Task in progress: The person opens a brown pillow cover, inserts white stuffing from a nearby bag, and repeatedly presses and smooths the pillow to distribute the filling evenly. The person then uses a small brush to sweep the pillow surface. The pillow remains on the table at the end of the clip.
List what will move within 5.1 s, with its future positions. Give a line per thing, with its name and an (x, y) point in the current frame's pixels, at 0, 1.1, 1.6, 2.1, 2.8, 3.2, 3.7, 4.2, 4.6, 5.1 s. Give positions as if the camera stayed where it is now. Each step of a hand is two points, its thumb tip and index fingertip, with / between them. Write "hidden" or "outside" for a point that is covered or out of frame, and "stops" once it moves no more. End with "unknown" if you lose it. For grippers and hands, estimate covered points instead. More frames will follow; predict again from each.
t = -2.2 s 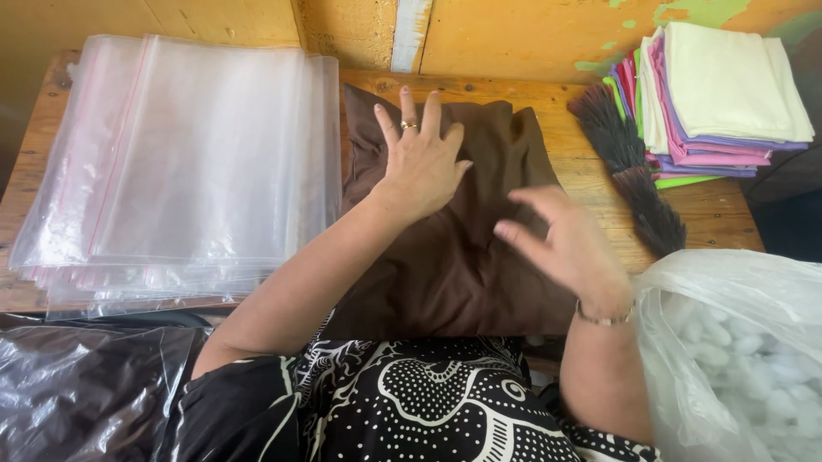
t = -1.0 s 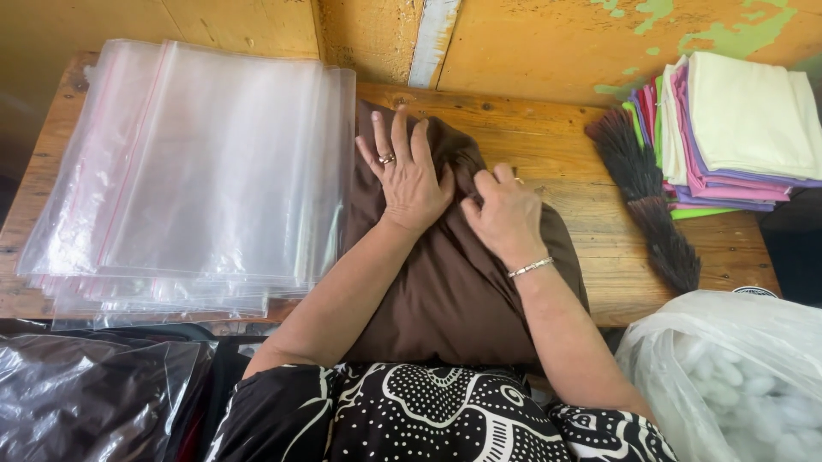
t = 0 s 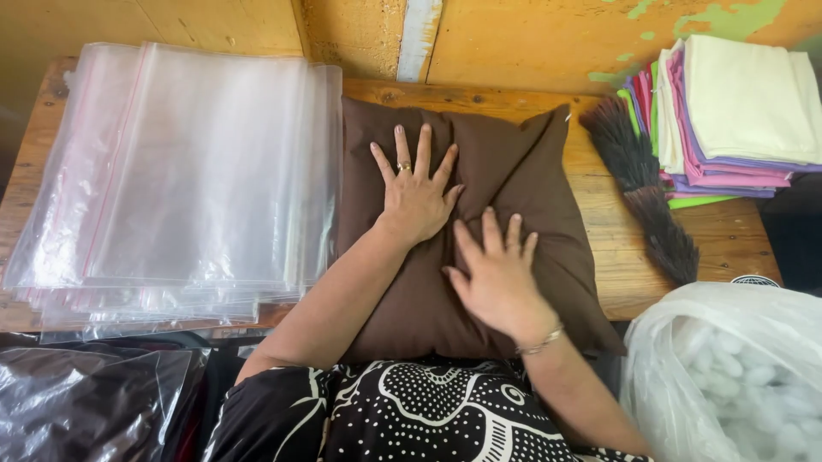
brown pillow: (465, 231) (458, 231) (449, 204) (455, 173) (486, 183) (505, 189) (492, 185) (490, 208) (490, 200) (479, 205)
left hand: (463, 188)/(455, 149) (486, 218)/(457, 162) (389, 204)/(388, 182) (431, 283)/(439, 239) (409, 263)/(415, 247) (380, 236)/(391, 213) (451, 264)/(447, 245) (418, 280)/(409, 247) (460, 243)/(462, 202) (442, 211)/(419, 185)
right hand: (450, 272)/(457, 226) (536, 232)/(582, 192) (524, 286)/(545, 269) (460, 272)/(461, 246) (486, 258)/(506, 250) (525, 244)/(533, 247) (491, 266)/(519, 216) (545, 238)/(556, 247) (465, 246)/(491, 198) (505, 208)/(522, 214)

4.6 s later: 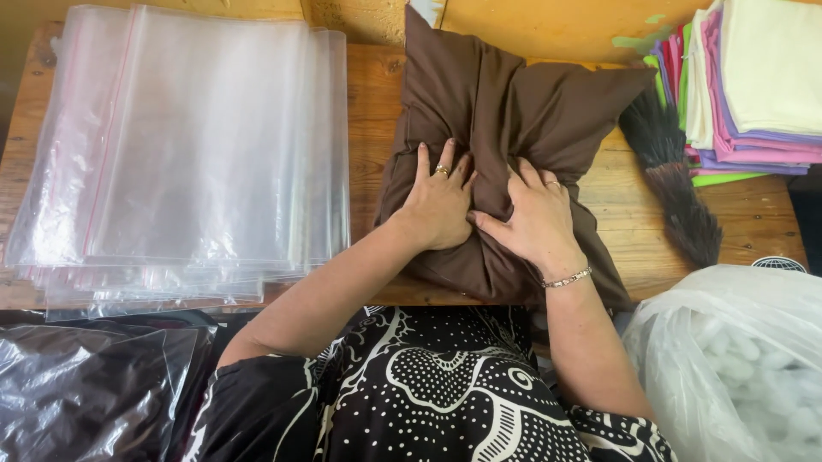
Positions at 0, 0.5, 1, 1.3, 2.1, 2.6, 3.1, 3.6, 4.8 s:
brown pillow: (503, 169) (492, 176) (486, 180) (481, 184) (601, 95) (499, 158) (499, 157) (475, 159) (473, 172)
dark feather brush: (667, 169) (667, 169) (667, 169) (667, 169) (667, 169) (665, 163) (665, 161) (664, 159) (405, 179)
left hand: (472, 215)/(474, 172) (453, 181)/(429, 154) (470, 160)/(467, 131) (452, 131)/(419, 98) (459, 108)/(443, 116) (483, 172)/(476, 124) (470, 204)/(468, 158) (483, 201)/(467, 165) (498, 252)/(483, 215)
right hand: (476, 218)/(505, 167) (519, 178)/(536, 185) (480, 164)/(491, 128) (568, 132)/(583, 122) (701, 168)/(711, 154) (497, 196)/(500, 159) (456, 182)/(453, 146) (657, 181)/(678, 172) (456, 190)/(444, 176)

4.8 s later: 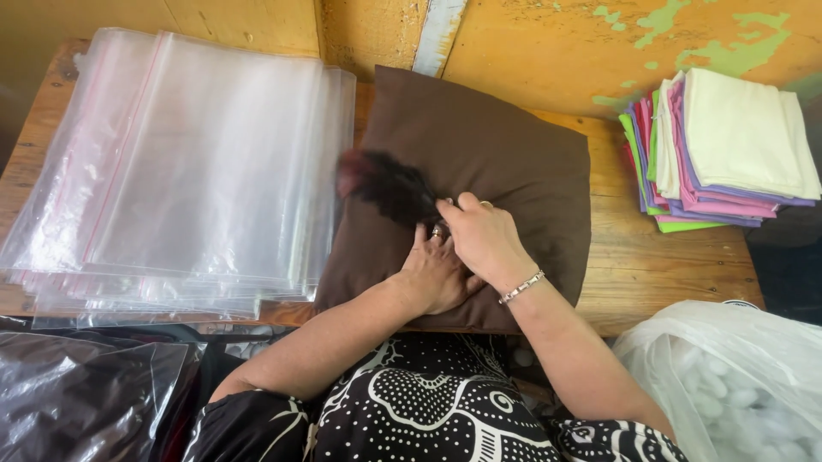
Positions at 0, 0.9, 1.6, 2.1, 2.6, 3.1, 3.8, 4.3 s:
brown pillow: (469, 205) (479, 206) (499, 214) (500, 227) (502, 224) (483, 217) (481, 216) (491, 223)
dark feather brush: (424, 205) (602, 143) (467, 185) (549, 172) (585, 175) (582, 170) (588, 172) (546, 154)
left hand: (490, 281)/(477, 246) (517, 311)/(499, 282) (472, 261)/(443, 206) (469, 201)/(451, 193) (479, 222)/(480, 174) (488, 224)/(470, 179) (466, 218)/(459, 202) (494, 241)/(490, 212)
right hand: (453, 221)/(442, 207) (604, 215)/(621, 187) (508, 245)/(502, 218) (572, 251)/(577, 221) (598, 249)/(608, 219) (601, 247)/(605, 219) (589, 234)/(613, 228) (587, 213)/(595, 189)

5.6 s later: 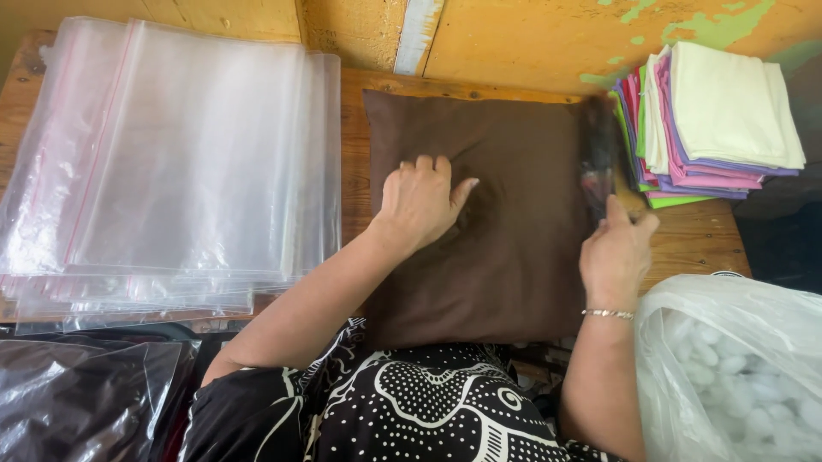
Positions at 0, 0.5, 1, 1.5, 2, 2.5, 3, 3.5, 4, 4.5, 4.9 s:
brown pillow: (478, 218) (483, 218) (483, 218) (485, 214) (492, 188) (491, 193) (479, 214) (487, 222) (491, 218) (495, 218) (488, 227)
dark feather brush: (597, 177) (602, 183) (557, 161) (582, 152) (498, 110) (602, 168) (571, 163) (542, 156) (453, 166) (430, 208) (555, 156)
left hand: (472, 189)/(437, 176) (465, 175)/(435, 133) (463, 177)/(434, 136) (434, 159)/(428, 161) (466, 234)/(441, 231) (462, 207)/(434, 163) (417, 230)/(405, 228) (467, 206)/(431, 149) (464, 211)/(427, 163) (456, 214)/(427, 159) (459, 208)/(422, 168)
right hand: (605, 224)/(608, 201) (613, 228)/(618, 206) (584, 208)/(582, 184) (588, 210)/(598, 197) (525, 167)/(532, 149) (610, 217)/(621, 198) (588, 207)/(591, 187) (566, 201)/(565, 178) (502, 203)/(490, 182) (486, 235)/(467, 214) (566, 206)/(575, 193)

